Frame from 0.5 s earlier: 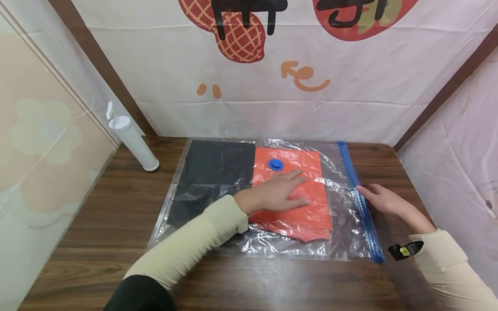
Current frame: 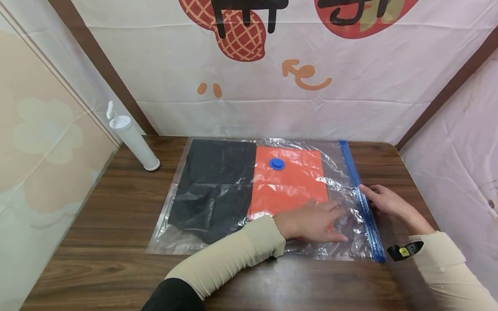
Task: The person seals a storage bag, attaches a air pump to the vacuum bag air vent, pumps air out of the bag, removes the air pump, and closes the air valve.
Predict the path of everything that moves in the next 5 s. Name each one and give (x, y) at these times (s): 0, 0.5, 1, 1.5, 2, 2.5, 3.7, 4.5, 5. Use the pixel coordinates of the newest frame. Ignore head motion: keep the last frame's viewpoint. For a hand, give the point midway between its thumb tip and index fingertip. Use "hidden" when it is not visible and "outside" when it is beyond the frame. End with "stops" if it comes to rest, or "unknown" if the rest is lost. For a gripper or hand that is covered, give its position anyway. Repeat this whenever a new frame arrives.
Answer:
left hand: (338, 224) (329, 237) (327, 239) unknown
right hand: (356, 189) (356, 188) (354, 193) (350, 204) (352, 209) (352, 206) (339, 186) (332, 179) (333, 173)

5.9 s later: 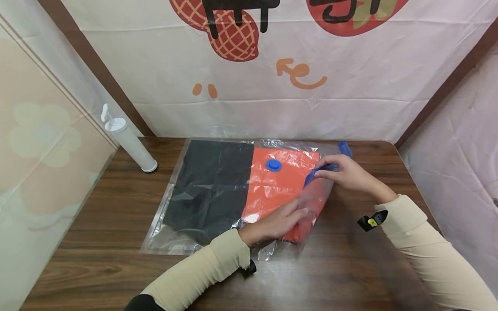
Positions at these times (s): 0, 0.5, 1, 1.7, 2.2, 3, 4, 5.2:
left hand: (301, 203) (297, 200) (279, 172) (278, 176) (277, 178) stops
right hand: (304, 174) (303, 174) (297, 171) (286, 176) (283, 177) (285, 177) stops

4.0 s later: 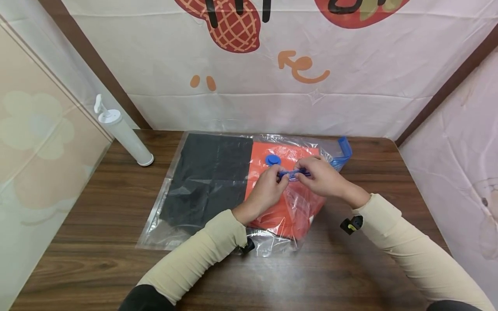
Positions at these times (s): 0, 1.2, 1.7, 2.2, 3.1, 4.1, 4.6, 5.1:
right hand: (286, 176) (287, 176) (288, 175) (287, 174) (293, 177) (295, 175) (297, 175) (300, 174)

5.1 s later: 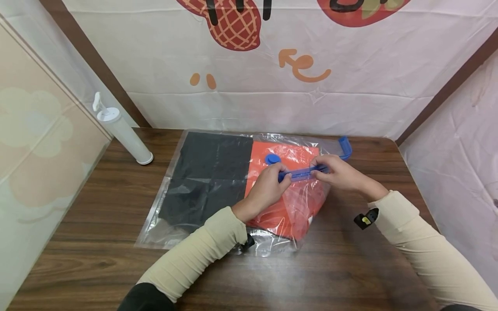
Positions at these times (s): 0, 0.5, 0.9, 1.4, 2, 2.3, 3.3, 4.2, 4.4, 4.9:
right hand: (301, 174) (299, 174) (299, 174) (298, 174) (301, 175) (301, 173) (307, 172) (311, 171) stops

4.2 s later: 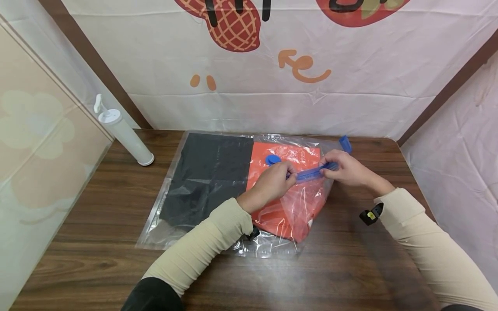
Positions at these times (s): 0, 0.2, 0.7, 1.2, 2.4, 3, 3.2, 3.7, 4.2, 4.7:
left hand: (285, 176) (285, 177) (287, 178) (292, 176) stops

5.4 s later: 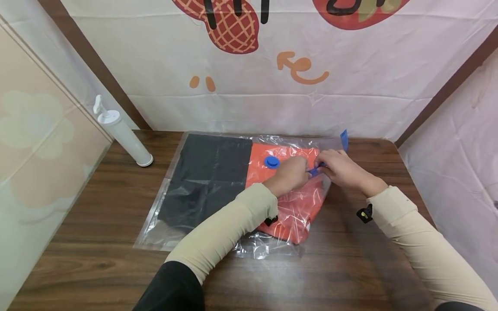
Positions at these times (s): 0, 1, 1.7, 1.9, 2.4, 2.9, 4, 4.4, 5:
right hand: (307, 169) (310, 168) (312, 166) (315, 166) (316, 164) (317, 163) (324, 161) stops

